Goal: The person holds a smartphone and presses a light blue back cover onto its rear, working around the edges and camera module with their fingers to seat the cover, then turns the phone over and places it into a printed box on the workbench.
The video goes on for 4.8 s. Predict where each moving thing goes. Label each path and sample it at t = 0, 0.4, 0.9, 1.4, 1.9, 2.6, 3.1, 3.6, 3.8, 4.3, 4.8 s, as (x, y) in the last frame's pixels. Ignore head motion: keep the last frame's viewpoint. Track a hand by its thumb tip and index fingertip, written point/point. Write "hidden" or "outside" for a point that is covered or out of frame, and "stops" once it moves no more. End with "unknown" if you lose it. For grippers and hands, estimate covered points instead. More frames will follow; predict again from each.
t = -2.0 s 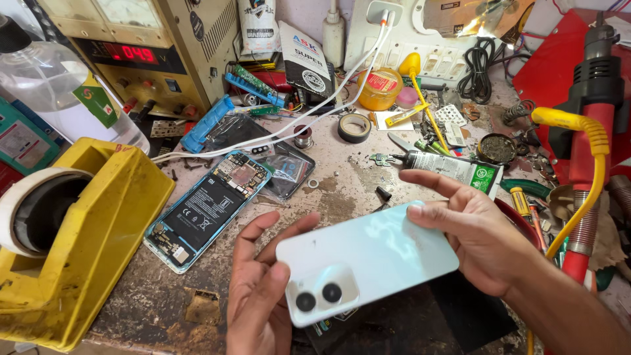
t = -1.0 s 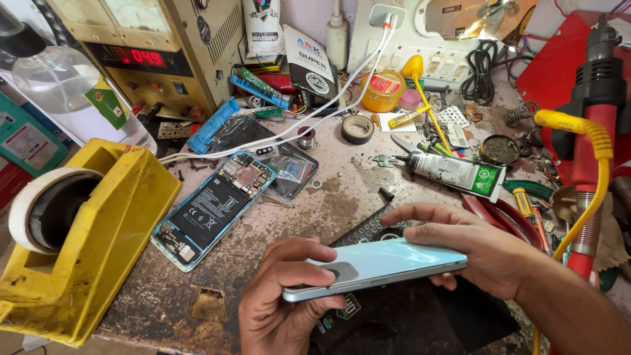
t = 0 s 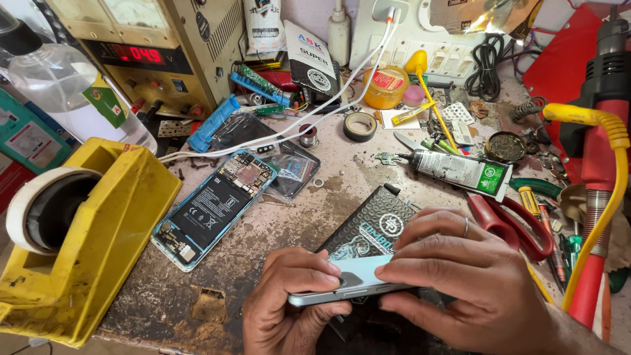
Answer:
light blue smartphone: (375, 276) (376, 280) (381, 281) (387, 284) (390, 286) (394, 324) (391, 313) (394, 317) (394, 316) (397, 322) (396, 322)
left hand: (352, 306)/(333, 283) (357, 309)/(339, 289) (364, 315)/(348, 292) (372, 314)/(347, 297) (368, 314)/(347, 293) (356, 326)/(339, 296) (350, 309)/(334, 284) (366, 323)/(353, 285) (366, 313)/(354, 288) (368, 328)/(352, 299) (376, 330)/(359, 300)
right hand: (382, 308)/(381, 268) (384, 300)/(389, 281) (386, 299)/(383, 284) (381, 311)/(363, 291) (420, 282)/(405, 256) (452, 244)/(409, 227) (437, 253)/(441, 239) (403, 351)/(355, 298) outside/(359, 314) (434, 260)/(425, 238) (388, 331)/(346, 311)

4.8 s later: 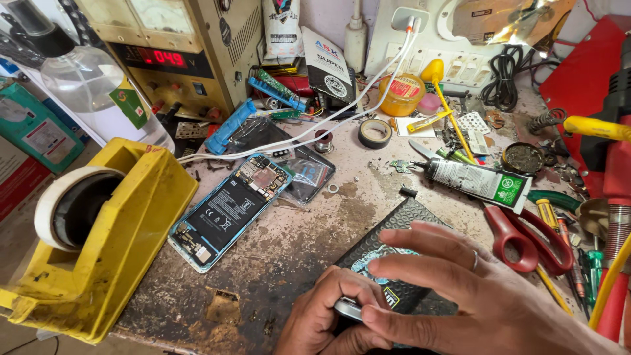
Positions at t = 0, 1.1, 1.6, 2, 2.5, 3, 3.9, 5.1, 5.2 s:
light blue smartphone: (409, 332) (407, 331) (408, 332) (408, 332) (401, 330) (382, 299) (393, 268) (374, 290) (375, 289)
left hand: (388, 339)/(370, 308) (383, 332)/(368, 304) (383, 330)/(367, 306) (381, 329)/(369, 301) (377, 334)/(361, 305) (365, 337)/(335, 315) (346, 311)/(304, 244) (357, 264)/(323, 237) (348, 257)/(325, 242)
right hand: (401, 341)/(360, 318) (423, 353)/(377, 327) outside/(382, 329) outside/(384, 328) (493, 352)/(457, 312) (408, 323)/(404, 298) (414, 305)/(423, 286) (397, 293)/(401, 274) (400, 292)/(404, 273)

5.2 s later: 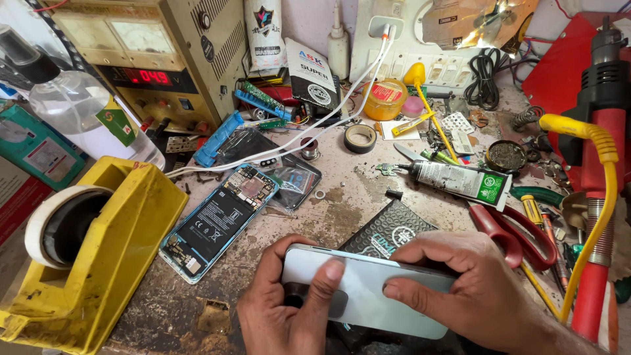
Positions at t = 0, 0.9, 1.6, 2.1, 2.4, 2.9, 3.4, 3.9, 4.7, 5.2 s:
left hand: (338, 261)/(317, 247) (336, 270)/(310, 256) (311, 263)/(306, 266) (358, 270)/(313, 257) (306, 258)/(310, 260) (291, 262)/(311, 245) (297, 261)/(309, 263) (366, 272)/(315, 261) (286, 264)/(309, 264) (338, 264)/(314, 265)

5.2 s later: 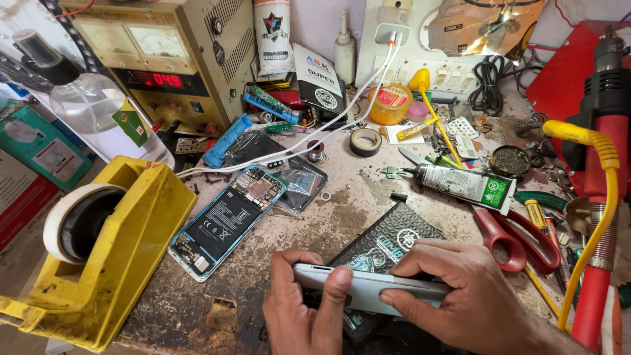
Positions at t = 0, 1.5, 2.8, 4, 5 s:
light blue smartphone: (374, 291) (395, 277) (399, 278) (418, 262) (407, 249)
left hand: (342, 265)/(318, 266) (319, 295)/(308, 221) (326, 295)/(300, 227) (281, 309)/(267, 223) (339, 297)/(339, 247)
right hand: (389, 298)/(401, 285) (416, 260)/(410, 256) (420, 255)/(412, 251) (463, 239)/(447, 226) (445, 234)/(436, 219)

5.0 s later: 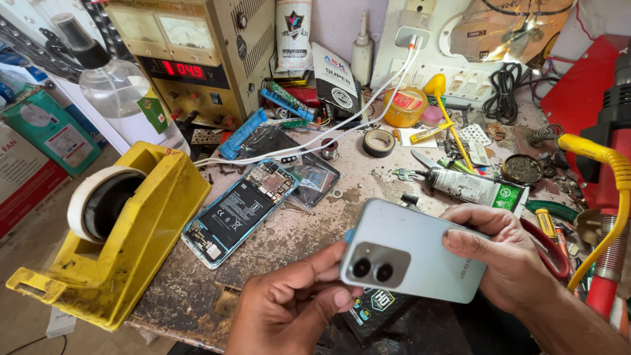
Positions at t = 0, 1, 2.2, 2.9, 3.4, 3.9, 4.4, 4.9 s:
light blue smartphone: (414, 251) (405, 254) (388, 273) (405, 302) (402, 312) (410, 320) (412, 322) (416, 325)
left hand: (345, 293)/(347, 245) (330, 249)/(340, 280) (321, 247)/(346, 235) (392, 280)/(383, 255) (397, 291)/(390, 261) (402, 303)/(393, 277) (404, 309)/(395, 274) (409, 316)/(399, 282)
right hand: (452, 239)/(444, 224) (434, 237)/(424, 237) (407, 270)/(397, 265) (411, 266)/(402, 260) (420, 245)/(413, 269) (401, 269)/(401, 271) (402, 267)/(404, 279) (402, 272)/(417, 282)

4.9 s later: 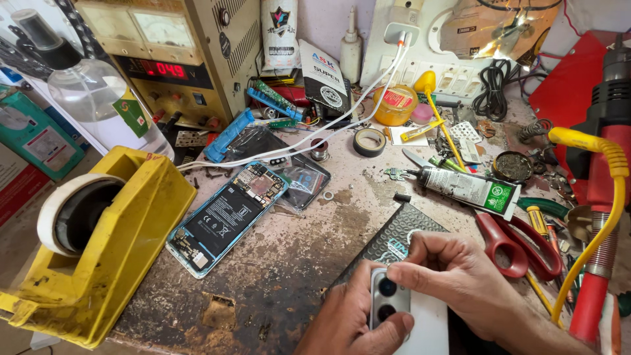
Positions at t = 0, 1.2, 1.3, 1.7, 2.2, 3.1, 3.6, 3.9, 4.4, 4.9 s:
light blue smartphone: (410, 325) (387, 309) (388, 310) (385, 309) (388, 312) (371, 304) (380, 309) (360, 302) (360, 296) (354, 295)
left hand: (403, 318)/(392, 283) (373, 284)/(367, 250) (377, 287)/(371, 257) (370, 284)/(365, 250) (374, 288)/(370, 255) (355, 280)/(352, 248) (365, 287)/(362, 255) (343, 276)/(335, 245) (354, 270)/(336, 243) (342, 256)/(323, 241)
right hand: (396, 272)/(411, 282) (399, 288)/(372, 237) (403, 274)/(385, 242) (400, 295)/(375, 236) (396, 302)/(375, 244) (400, 304)/(370, 231) (412, 236)/(382, 243) (422, 246)/(415, 250) (410, 269)/(377, 227) (406, 306)/(368, 252)

